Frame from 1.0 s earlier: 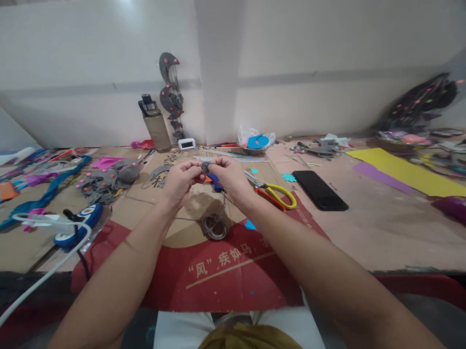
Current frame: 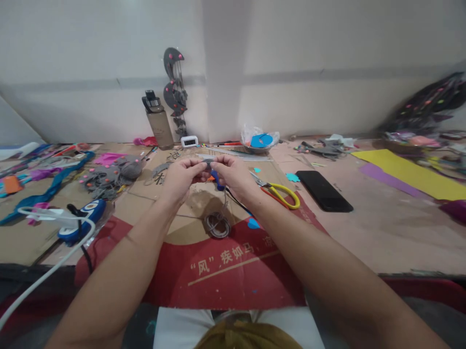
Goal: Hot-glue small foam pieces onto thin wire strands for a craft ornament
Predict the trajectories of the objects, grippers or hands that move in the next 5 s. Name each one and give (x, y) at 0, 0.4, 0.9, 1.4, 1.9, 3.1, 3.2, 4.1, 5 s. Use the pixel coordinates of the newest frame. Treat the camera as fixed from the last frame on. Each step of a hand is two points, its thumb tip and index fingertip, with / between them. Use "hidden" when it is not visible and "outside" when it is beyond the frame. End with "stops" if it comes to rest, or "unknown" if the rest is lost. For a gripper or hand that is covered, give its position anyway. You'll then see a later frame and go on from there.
small gray foam piece: (208, 166) (210, 166) (207, 166) (210, 167) (204, 164) (204, 156) (202, 156) (187, 150) (174, 144)
blue hot glue gun: (216, 177) (216, 177) (216, 177) (216, 177) (216, 177) (216, 177) (216, 177) hidden (211, 146)
left hand: (210, 164)/(207, 165) (211, 166)/(211, 166) (209, 164)/(205, 167) (211, 170)/(210, 169) (205, 163)/(205, 167) (205, 160)/(204, 158) (203, 159)/(202, 158) (189, 154)/(187, 156) (174, 148)/(173, 147)
right hand: (210, 163)/(212, 165) (213, 166)/(215, 169) (209, 165)/(209, 167) (212, 167)/(214, 171) (209, 167)/(210, 171) (208, 164)/(205, 169) (206, 164)/(202, 173) unknown

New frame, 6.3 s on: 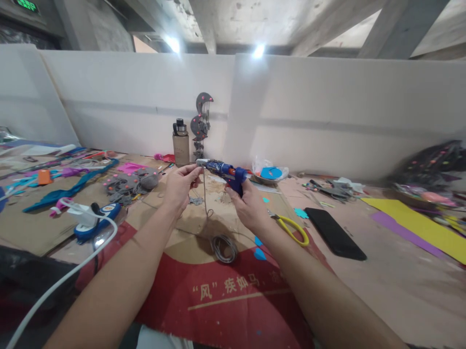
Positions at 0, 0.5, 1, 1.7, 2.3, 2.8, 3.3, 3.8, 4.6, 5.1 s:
small gray foam piece: (201, 163) (201, 163) (201, 163) (197, 163) (219, 176) (225, 183) (225, 184) (225, 184) (227, 183) (208, 173)
blue hot glue gun: (229, 173) (229, 174) (230, 174) (238, 174) (233, 199) stops
left hand: (204, 168)/(202, 169) (204, 168)/(202, 168) (204, 168)/(203, 169) (200, 167)/(197, 167) (220, 179)/(219, 179) (226, 186)/(223, 188) (227, 187)/(225, 191) (226, 185)/(224, 190) (228, 185)/(227, 189) (208, 173)/(206, 176)
right hand: (228, 187)/(228, 178) (228, 188)/(227, 177) (229, 187)/(227, 176) (232, 187)/(234, 184) (225, 185)/(231, 179) (227, 184)/(228, 185) (228, 186)/(228, 189) (227, 186)/(228, 188) (228, 185)/(230, 188) (214, 194)/(216, 190)

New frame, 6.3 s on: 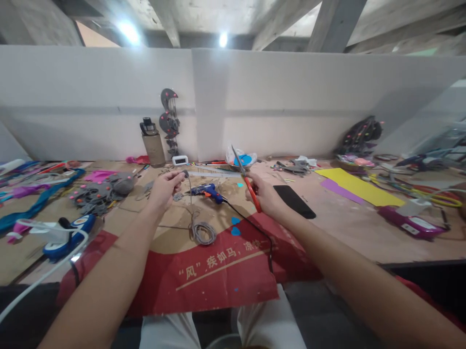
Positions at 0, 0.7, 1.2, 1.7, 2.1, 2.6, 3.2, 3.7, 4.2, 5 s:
scissors with red and yellow handles: (247, 181) (222, 193) (221, 194) (215, 198) (216, 197) (216, 195) (215, 193) (214, 192) (214, 192) (221, 194)
right hand: (246, 193)/(242, 177) (218, 199)/(213, 190) (218, 202)/(212, 190) (218, 207)/(211, 191) (218, 205)/(213, 189) (219, 203)/(216, 186) (218, 201)/(216, 185) (218, 203)/(215, 185) (217, 202)/(215, 184) (220, 203)/(213, 196)

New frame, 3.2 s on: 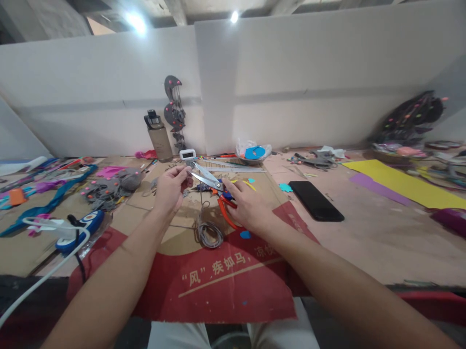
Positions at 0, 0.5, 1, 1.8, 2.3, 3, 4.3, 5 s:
small gray foam piece: (190, 166) (187, 167) (189, 167) (186, 165) (189, 166) (200, 173) (221, 184) (199, 173)
scissors with red and yellow handles: (221, 190) (220, 189) (220, 190) (228, 192) (227, 194) (234, 179) (235, 180) (231, 188)
left hand: (191, 168)/(190, 169) (189, 166)/(188, 169) (189, 168)/(188, 170) (188, 168)/(184, 171) (189, 169)/(185, 171) (198, 174)/(194, 179) (220, 186)/(215, 190) (198, 171)/(194, 173)
right hand: (225, 199)/(222, 181) (224, 201)/(221, 181) (224, 201)/(222, 180) (225, 203)/(218, 194) (226, 203)/(218, 189) (225, 188)/(227, 169) (226, 191)/(229, 175) (234, 196)/(229, 178)

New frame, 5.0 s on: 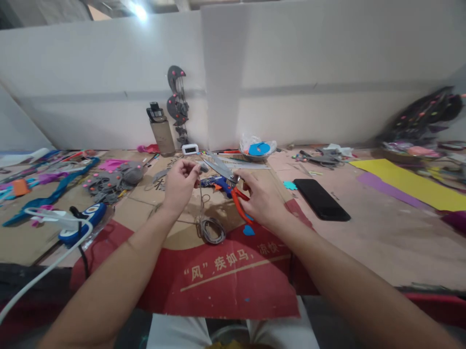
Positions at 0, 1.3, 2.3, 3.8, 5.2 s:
small gray foam piece: (202, 168) (198, 162) (196, 166) (220, 180) (204, 166)
scissors with red and yellow handles: (235, 183) (232, 183) (231, 185) (250, 171) (271, 197)
left hand: (202, 165)/(197, 168) (197, 163)/(197, 157) (196, 167)/(198, 163) (219, 182)/(221, 181) (204, 168)/(202, 172)
right hand: (237, 192)/(233, 173) (241, 190)/(232, 174) (242, 195)/(231, 178) (235, 180)/(241, 165) (235, 183)/(234, 181)

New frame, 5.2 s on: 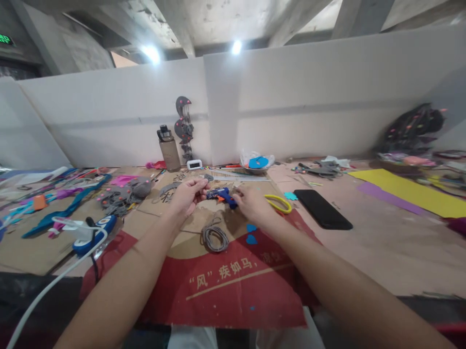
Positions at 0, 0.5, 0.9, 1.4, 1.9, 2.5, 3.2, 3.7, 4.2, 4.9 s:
small gray foam piece: (208, 178) (205, 179) (196, 175) (195, 172) (194, 172) (193, 172) (191, 168) stops
blue hot glue gun: (222, 195) (219, 192) (226, 169) (219, 177) stops
left hand: (209, 180)/(207, 184) (207, 180)/(205, 185) (195, 175)/(194, 178) (193, 174)/(193, 176) (195, 172)/(194, 176) (196, 172)/(195, 176) (191, 171)/(191, 174) stops
right hand: (237, 194)/(237, 192) (226, 200)/(227, 197) (228, 185)/(226, 172) (222, 192)/(219, 182) (221, 193)/(219, 186) stops

